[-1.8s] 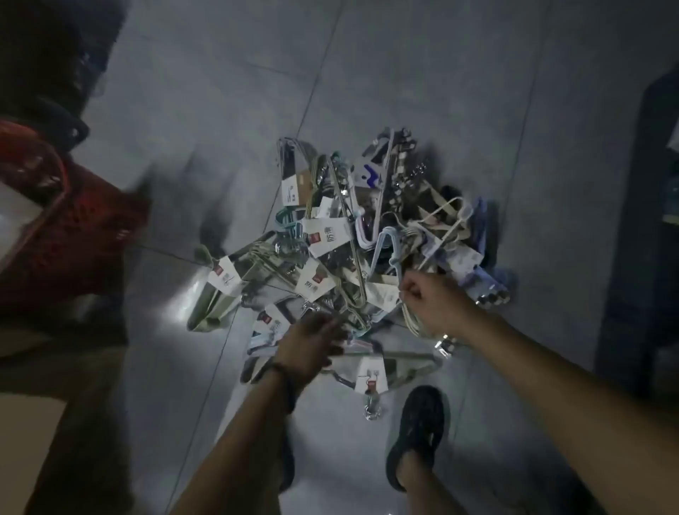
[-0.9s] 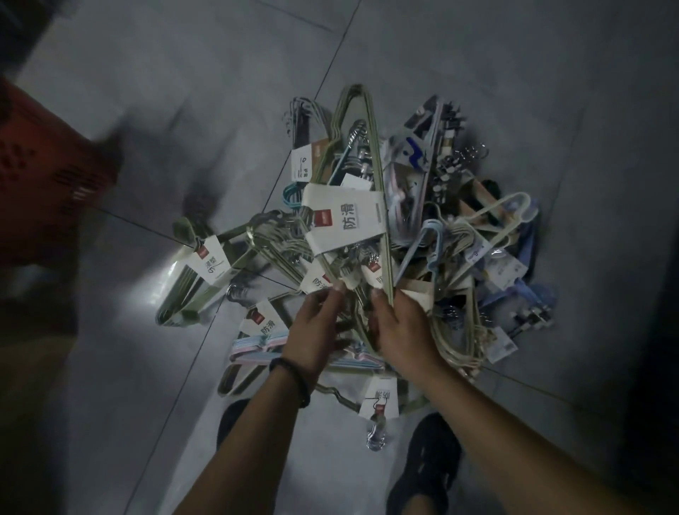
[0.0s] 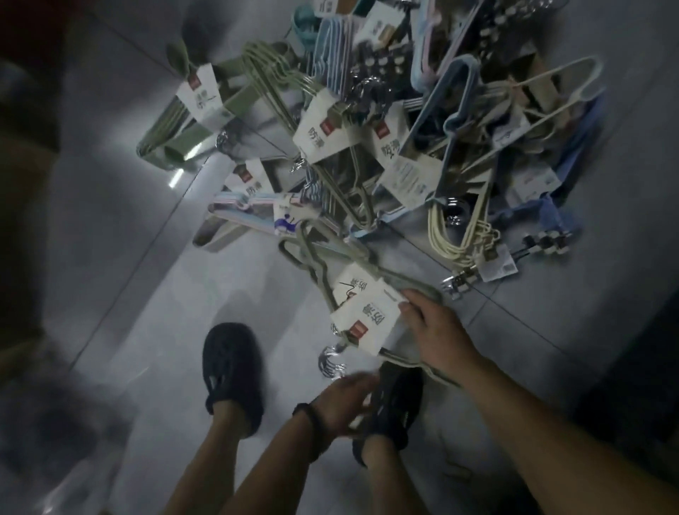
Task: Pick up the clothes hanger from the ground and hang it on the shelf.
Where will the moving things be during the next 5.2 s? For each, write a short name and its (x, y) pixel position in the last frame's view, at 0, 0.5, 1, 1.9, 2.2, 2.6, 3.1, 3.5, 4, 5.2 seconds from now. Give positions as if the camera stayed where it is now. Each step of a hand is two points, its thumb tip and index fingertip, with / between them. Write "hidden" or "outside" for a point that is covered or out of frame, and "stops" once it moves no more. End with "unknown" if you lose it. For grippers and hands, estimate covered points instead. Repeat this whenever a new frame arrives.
green hanger bundle with white label: (369, 317) (357, 287) (359, 302) hidden hidden hidden hidden hidden hidden hidden
green hanger bundle with marked white label: (353, 281) (353, 281) (348, 300) hidden hidden hidden hidden hidden hidden hidden
left hand: (386, 375)/(390, 381) (354, 302)/(331, 303) (355, 300)/(343, 299) unknown
right hand: (404, 303)/(396, 301) (384, 274)/(378, 266) (350, 281)/(365, 270) unknown

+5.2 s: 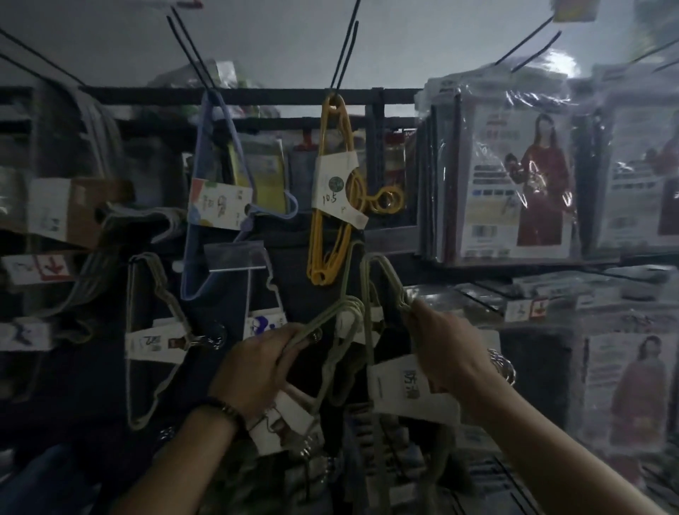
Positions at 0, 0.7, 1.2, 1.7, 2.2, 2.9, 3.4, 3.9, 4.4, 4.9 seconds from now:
green hanger bundle with white label: (410, 388) (381, 347) (366, 325) (340, 308) (340, 308) (340, 308) (340, 308) hidden hidden hidden
green hanger bundle with marked white label: (284, 418) (295, 397) (298, 399) (343, 376) (389, 386) (388, 356) (415, 365) (381, 335) (366, 326) (355, 360)
left hand: (298, 341)/(310, 329) (311, 315)/(314, 313) (299, 313)/(304, 321) (326, 302)/(334, 305) (376, 328)/(371, 331) (370, 323)/(362, 279) (399, 346)/(385, 288) (390, 347)/(377, 303) (361, 386)/(357, 384) outside
right hand: (412, 316)/(416, 322) (394, 302)/(394, 302) (371, 284)/(381, 299) (384, 288)/(391, 297) (411, 336)/(395, 310) (411, 314)/(394, 282) (421, 314)/(422, 273) (392, 302)/(383, 273) (374, 312)/(372, 278) outside

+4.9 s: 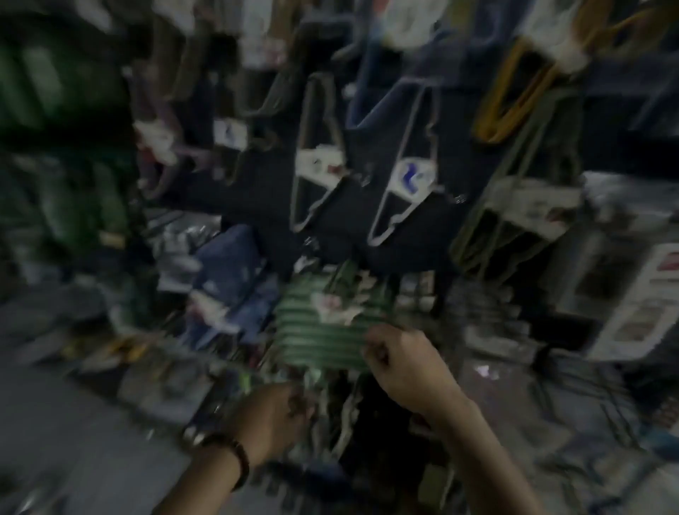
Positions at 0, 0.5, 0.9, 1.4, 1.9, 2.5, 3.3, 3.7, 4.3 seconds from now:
left hand: (308, 411)/(310, 417) outside outside outside outside outside outside outside outside
right hand: (365, 348)/(364, 346) outside outside outside outside outside outside outside outside

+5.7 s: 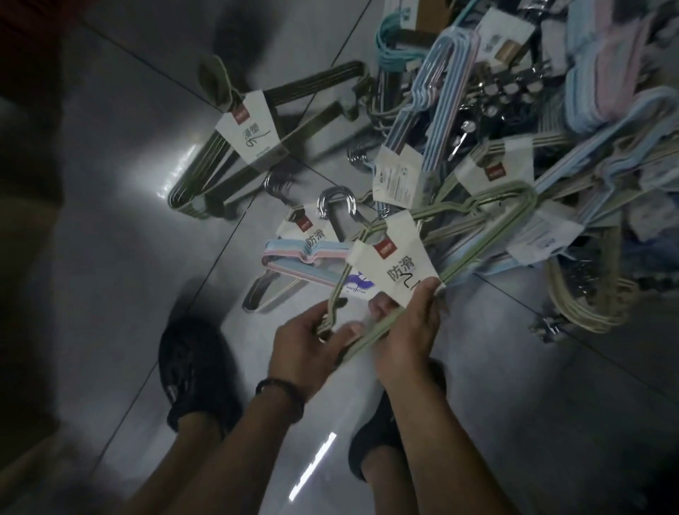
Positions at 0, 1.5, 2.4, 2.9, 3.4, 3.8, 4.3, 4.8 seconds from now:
green hanger bundle with marked white label: (397, 265) (482, 344) hidden hidden hidden hidden hidden hidden
pink and blue hanger bundle: (355, 274) (523, 358) hidden hidden hidden hidden hidden hidden
left hand: (359, 319)/(352, 303) (413, 217)/(440, 72) unknown
right hand: (427, 280)/(406, 277) (534, 380)/(543, 343) unknown

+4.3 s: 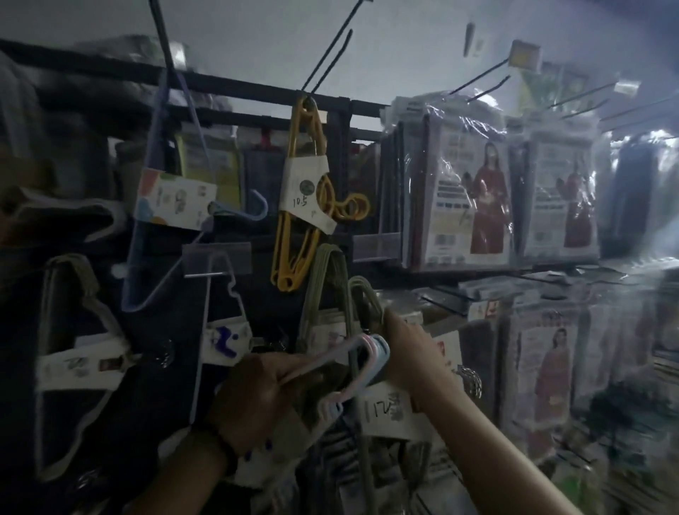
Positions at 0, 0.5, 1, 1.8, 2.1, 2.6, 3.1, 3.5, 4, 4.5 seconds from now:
green hanger bundle with marked white label: (390, 409) (389, 365) (360, 351) (340, 344) (340, 344) (340, 344) (340, 344) (340, 344) hidden hidden
pink and blue hanger bundle: (284, 441) (327, 395) (300, 396) (241, 407) (235, 398) (227, 390) (221, 342) (226, 348) hidden hidden
left hand: (330, 369)/(336, 358) (342, 331)/(360, 311) (305, 333)/(312, 329) (228, 327)/(236, 324) (231, 312)/(244, 306) (210, 319)/(214, 322) (212, 381)/(206, 364) outside unknown
right hand: (371, 340)/(377, 330) (378, 315)/(389, 298) (356, 294)/(359, 288) (252, 327)/(248, 311) (261, 319)/(254, 302) (235, 325)/(233, 307) (236, 313)/(228, 300) (181, 403)/(185, 401) unknown

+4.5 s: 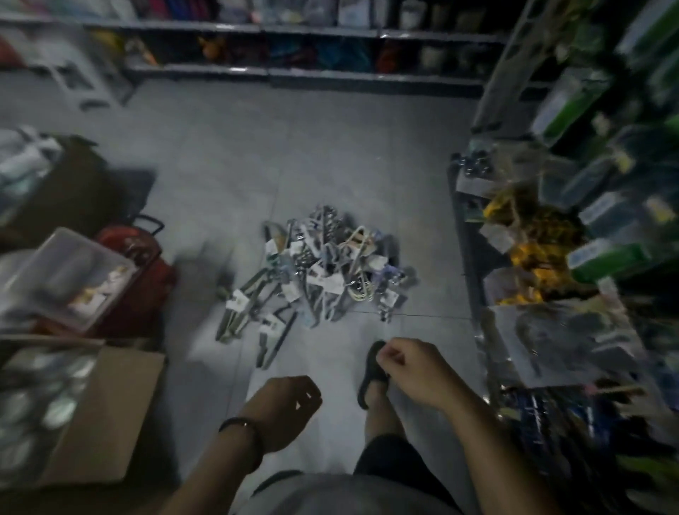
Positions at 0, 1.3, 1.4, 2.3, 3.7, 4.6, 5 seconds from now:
pink and blue hanger bundle: (333, 284) (324, 276) (313, 272) (269, 305) (258, 292) stops
pink and blue hanger bundle: (294, 290) (294, 290) (294, 290) (293, 288) (301, 296) (314, 302) (281, 298)
left hand: (318, 395)/(320, 397) (315, 301)/(310, 300) (317, 300)/(310, 297) (252, 317)/(267, 318) (283, 294)/(289, 299) (272, 274)/(274, 279) (250, 293)/(273, 299)
right hand: (380, 358)/(381, 367) (328, 284)/(332, 276) (319, 285)/(323, 278) (279, 287)/(284, 283) (295, 278)/(297, 277) (296, 280)/(298, 277) (280, 291)/(278, 282)

